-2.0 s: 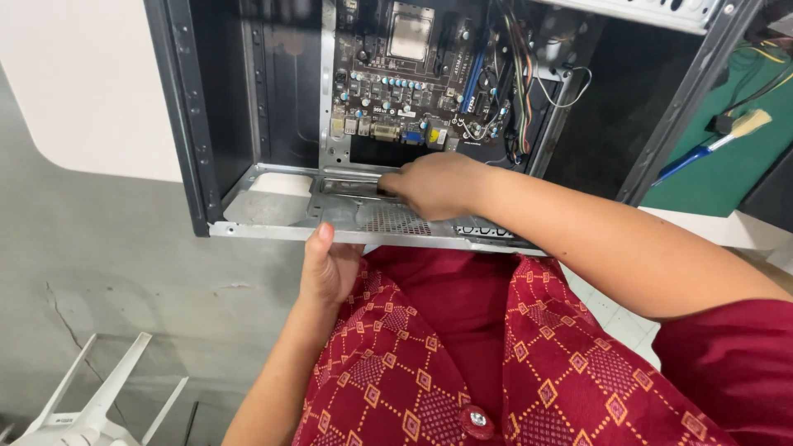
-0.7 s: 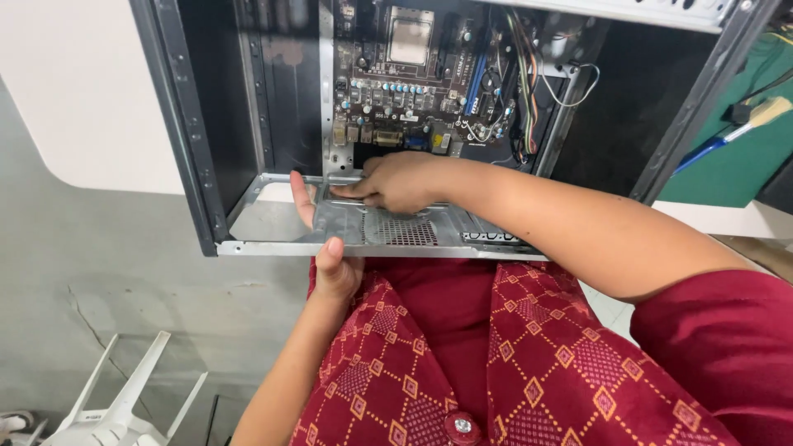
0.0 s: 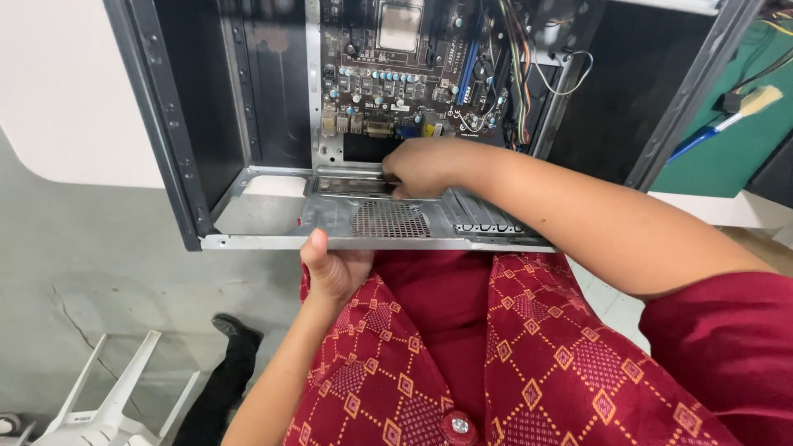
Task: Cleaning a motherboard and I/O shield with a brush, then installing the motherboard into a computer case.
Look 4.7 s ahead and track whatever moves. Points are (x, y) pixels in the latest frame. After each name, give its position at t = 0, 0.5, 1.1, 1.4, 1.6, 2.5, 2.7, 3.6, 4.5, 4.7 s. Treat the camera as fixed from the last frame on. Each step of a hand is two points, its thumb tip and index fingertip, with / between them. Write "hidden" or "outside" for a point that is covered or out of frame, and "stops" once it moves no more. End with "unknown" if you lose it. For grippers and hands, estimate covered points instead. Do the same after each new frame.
open black computer case: (415, 105) (418, 106) (421, 96) (419, 94) (420, 93) (431, 87) stops
metal I/O shield: (368, 187) (369, 188) (371, 185) (370, 184) (370, 183) (371, 195) (376, 192) (391, 194) stops
left hand: (319, 229)/(344, 174) (394, 223)/(411, 203) (405, 232)/(408, 200) (402, 234)/(405, 201) (401, 231)/(403, 199) (415, 250)/(388, 230) (405, 288)/(398, 263) (397, 260)/(386, 239) stops
right hand: (394, 196)/(401, 181) (398, 205)/(393, 187) (406, 204)/(411, 192) (403, 205)/(408, 191) (419, 208)/(394, 180) (458, 241)/(399, 210) (453, 226)/(406, 200) (460, 212)/(432, 216) (464, 191)/(441, 199) (456, 189)/(440, 197)

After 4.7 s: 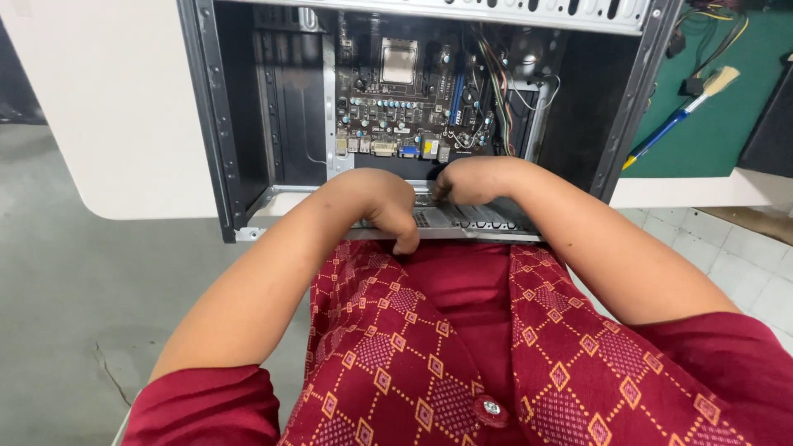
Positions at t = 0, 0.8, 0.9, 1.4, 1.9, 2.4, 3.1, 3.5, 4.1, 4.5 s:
metal I/O shield: (395, 198) hidden hidden hidden hidden hidden (398, 203) (397, 207) (389, 209) (380, 211)
left hand: (401, 252)/(393, 238) (400, 255)/(404, 232) (400, 253)/(404, 232) (407, 253)/(404, 231) (404, 250)/(395, 238) (421, 259)/(419, 203) (406, 213)/(408, 205) (423, 212)/(418, 199) (425, 222)/(413, 203) (406, 233)/(398, 217)
right hand: (450, 198)/(437, 208) (448, 199)/(437, 208) (448, 201)/(438, 209) (450, 203)/(446, 212) (452, 206)/(448, 215) (432, 207)/(429, 209) (430, 197)/(424, 200) (419, 202)/(424, 199) (412, 190)/(410, 192) (402, 189)/(396, 196)

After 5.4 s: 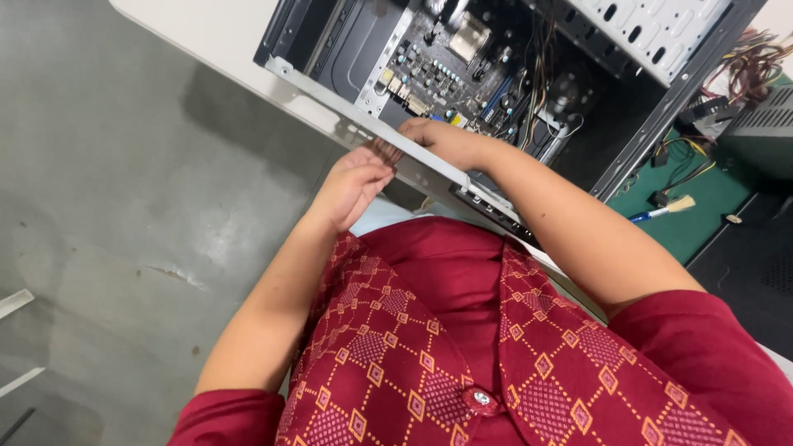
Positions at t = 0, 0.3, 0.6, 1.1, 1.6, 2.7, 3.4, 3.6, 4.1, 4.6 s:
dark motherboard: (466, 73) (466, 73) (466, 73) (466, 73) (466, 73) (456, 87) (449, 101) (444, 107) stops
metal I/O shield: (379, 147) (382, 144) (382, 141) (384, 139) (397, 146) stops
left hand: (387, 172)/(390, 151) (380, 179)/(387, 154) (370, 174)/(378, 157) (370, 158)/(374, 156) (383, 150)/(370, 125) (424, 69)/(396, 18) (403, 66)/(400, 8) (403, 88)/(390, 26) stops
right hand: (399, 159)/(393, 159) (402, 162)/(392, 160) (408, 157)/(387, 154) (410, 156)/(378, 144) (482, 179)/(477, 162) (497, 144)/(513, 135) (490, 145)/(515, 149) (479, 156)/(502, 161) stops

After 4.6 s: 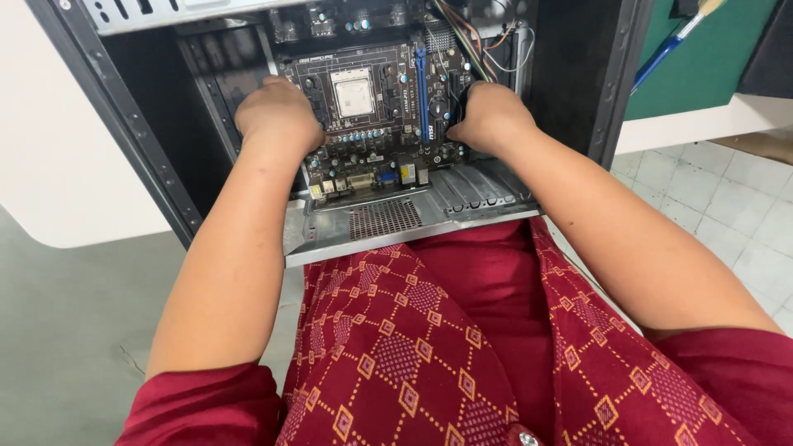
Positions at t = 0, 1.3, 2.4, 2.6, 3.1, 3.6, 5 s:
left hand: (330, 138)/(263, 79) (369, 74)/(335, 0) (354, 59)/(323, 5) (356, 60)/outside (310, 63)/outside (316, 63)/outside (361, 268)/(379, 210)
right hand: (448, 133)/(475, 110) (447, 139)/(474, 123) (449, 136)/(479, 123) (449, 134)/(485, 126) (428, 187)/(409, 192) (433, 193)/(406, 196) (447, 190)/(422, 200)

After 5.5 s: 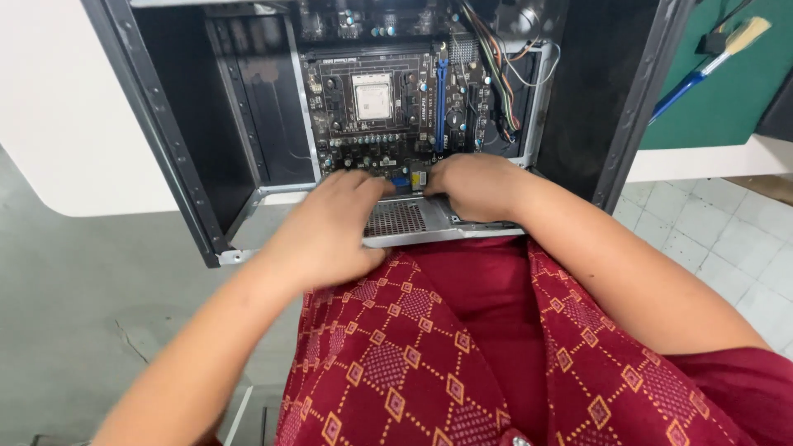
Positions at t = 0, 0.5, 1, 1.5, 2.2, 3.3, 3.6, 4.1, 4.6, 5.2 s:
metal I/O shield: (383, 197) (373, 199) (372, 197) (371, 198) (371, 200) (364, 203) (364, 204) (361, 208) (363, 204) (370, 201)
left hand: (382, 254)/(391, 205) (388, 247)/(389, 228) (393, 261)/(389, 229) (388, 242)/(378, 217) (351, 238)/(347, 214) (359, 241)/(349, 215) (375, 247)/(363, 221) (370, 252)/(362, 227) (370, 249)/(375, 228) (397, 223)/(386, 197)
right hand: (454, 192)/(429, 199) (442, 192)/(428, 200) (445, 189)/(419, 203) (443, 188)/(422, 197) (442, 197)/(419, 204) (398, 197)/(360, 201) (397, 201)/(363, 206) (377, 204)/(340, 208) (402, 198)/(376, 202) (443, 199)/(425, 209)

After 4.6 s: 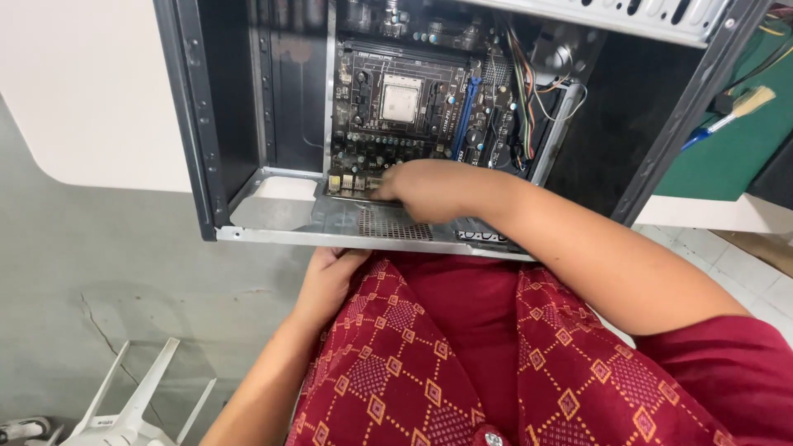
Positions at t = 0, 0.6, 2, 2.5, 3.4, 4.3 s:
open black computer case: (421, 104) (421, 104) (421, 104) (421, 104) (431, 82) (412, 77)
left hand: (373, 247)/(382, 227) (403, 226)/(395, 199) (401, 219)/(408, 209) (393, 253)/(389, 245) (379, 221)/(304, 214) (383, 191)/(348, 159)
right hand: (415, 202)/(387, 201) (455, 210)/(434, 218) (470, 204)/(448, 216) (491, 228)/(491, 222) (507, 227)/(524, 215) (502, 225)/(513, 201)

